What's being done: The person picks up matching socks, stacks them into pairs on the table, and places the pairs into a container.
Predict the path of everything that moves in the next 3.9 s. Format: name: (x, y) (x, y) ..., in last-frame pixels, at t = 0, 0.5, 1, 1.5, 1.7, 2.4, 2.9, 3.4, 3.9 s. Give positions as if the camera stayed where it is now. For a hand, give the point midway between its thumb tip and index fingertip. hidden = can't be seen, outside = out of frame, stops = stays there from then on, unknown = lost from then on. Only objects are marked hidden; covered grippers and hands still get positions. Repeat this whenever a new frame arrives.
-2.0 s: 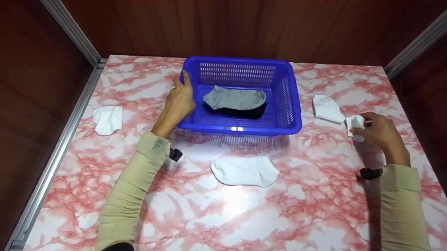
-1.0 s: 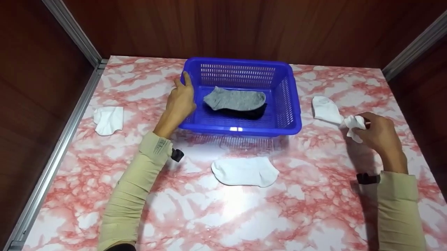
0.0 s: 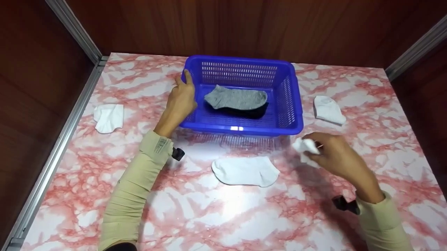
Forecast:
white ankle sock: (307, 149) (275, 159) (261, 162) (251, 166) (250, 169) (244, 169) (245, 168) (249, 166) (249, 163)
left hand: (192, 82) (193, 83) (198, 74) (243, 161) (246, 168) (227, 154) (233, 178) (228, 172) (246, 164)
right hand: (307, 146) (276, 156) (261, 159) (250, 163) (248, 163) (268, 156) (267, 168) (272, 152) (245, 168)

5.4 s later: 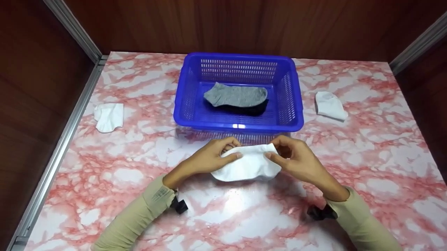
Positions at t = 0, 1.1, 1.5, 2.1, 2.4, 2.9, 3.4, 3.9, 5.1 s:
white ankle sock: (247, 162) (247, 165) (246, 165) (245, 160) (247, 159) (249, 152) (250, 133) (250, 108) (240, 86)
white ankle sock: (239, 179) (239, 179) (247, 175) (246, 169) (247, 166) (244, 158) (240, 142) (248, 116) (239, 94)
left hand: (245, 153) (228, 159) (229, 158) (227, 157) (226, 152) (226, 143) (225, 123) (226, 96) (220, 78)
right hand: (270, 151) (272, 154) (273, 156) (271, 153) (273, 151) (280, 143) (282, 125) (274, 100) (263, 80)

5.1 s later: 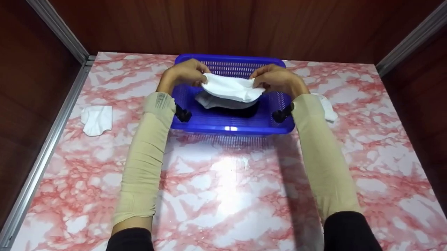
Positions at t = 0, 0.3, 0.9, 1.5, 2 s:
white ankle sock: (232, 88) (231, 93) (231, 97) stops
left hand: (212, 79) (212, 85) (212, 89) (212, 91) (213, 86)
right hand: (255, 82) (254, 85) (253, 94) (254, 96) (255, 86)

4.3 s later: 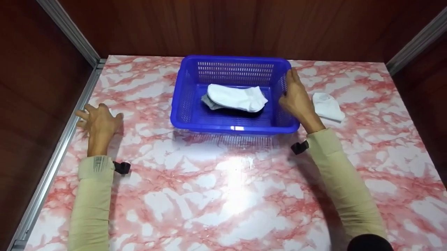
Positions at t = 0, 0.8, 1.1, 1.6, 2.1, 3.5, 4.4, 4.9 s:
white ankle sock: hidden (122, 109) (138, 105) (175, 111) (216, 140) (229, 182) (236, 170) (236, 172)
left hand: (116, 111) (125, 107) (144, 101) (180, 111) (222, 144) (233, 166) (219, 156) (225, 165)
right hand: (292, 79) (291, 79) (290, 78) (290, 79) (290, 78) (235, 179) (263, 169) (261, 169)

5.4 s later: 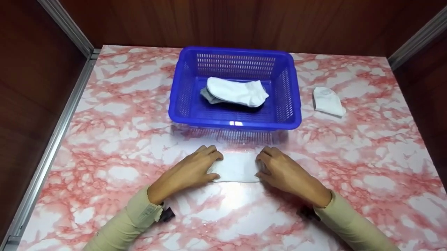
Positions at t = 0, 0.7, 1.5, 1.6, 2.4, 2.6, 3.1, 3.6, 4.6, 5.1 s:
white ankle sock: (328, 102) (328, 102) (328, 102) (328, 102) (322, 97) (320, 98) (322, 99) (323, 97) (315, 104) (303, 114)
left hand: (224, 165) (223, 158) (215, 122) (213, 111) (197, 69) (197, 67) (191, 66) (187, 69) stops
right hand: (262, 168) (262, 162) (306, 118) (313, 110) (321, 96) (323, 98) (322, 97) (325, 98) (315, 97) (303, 112)

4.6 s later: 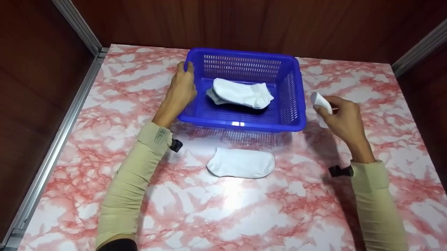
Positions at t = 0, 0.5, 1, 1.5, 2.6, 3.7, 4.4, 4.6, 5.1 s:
white ankle sock: (240, 163) (240, 163) (240, 163) (240, 163) (240, 163) (240, 163) (245, 172) (246, 169) (247, 166)
white ankle sock: (321, 107) (310, 116) (282, 141) (263, 157) (254, 164) (243, 159) (242, 163) (244, 160) (245, 158)
left hand: (194, 69) (194, 70) (194, 69) (230, 107) (257, 164) (219, 155) (220, 156) (225, 151) (220, 153)
right hand: (320, 101) (308, 115) (281, 140) (261, 156) (258, 144) (268, 156) (270, 161) (271, 159) (271, 155)

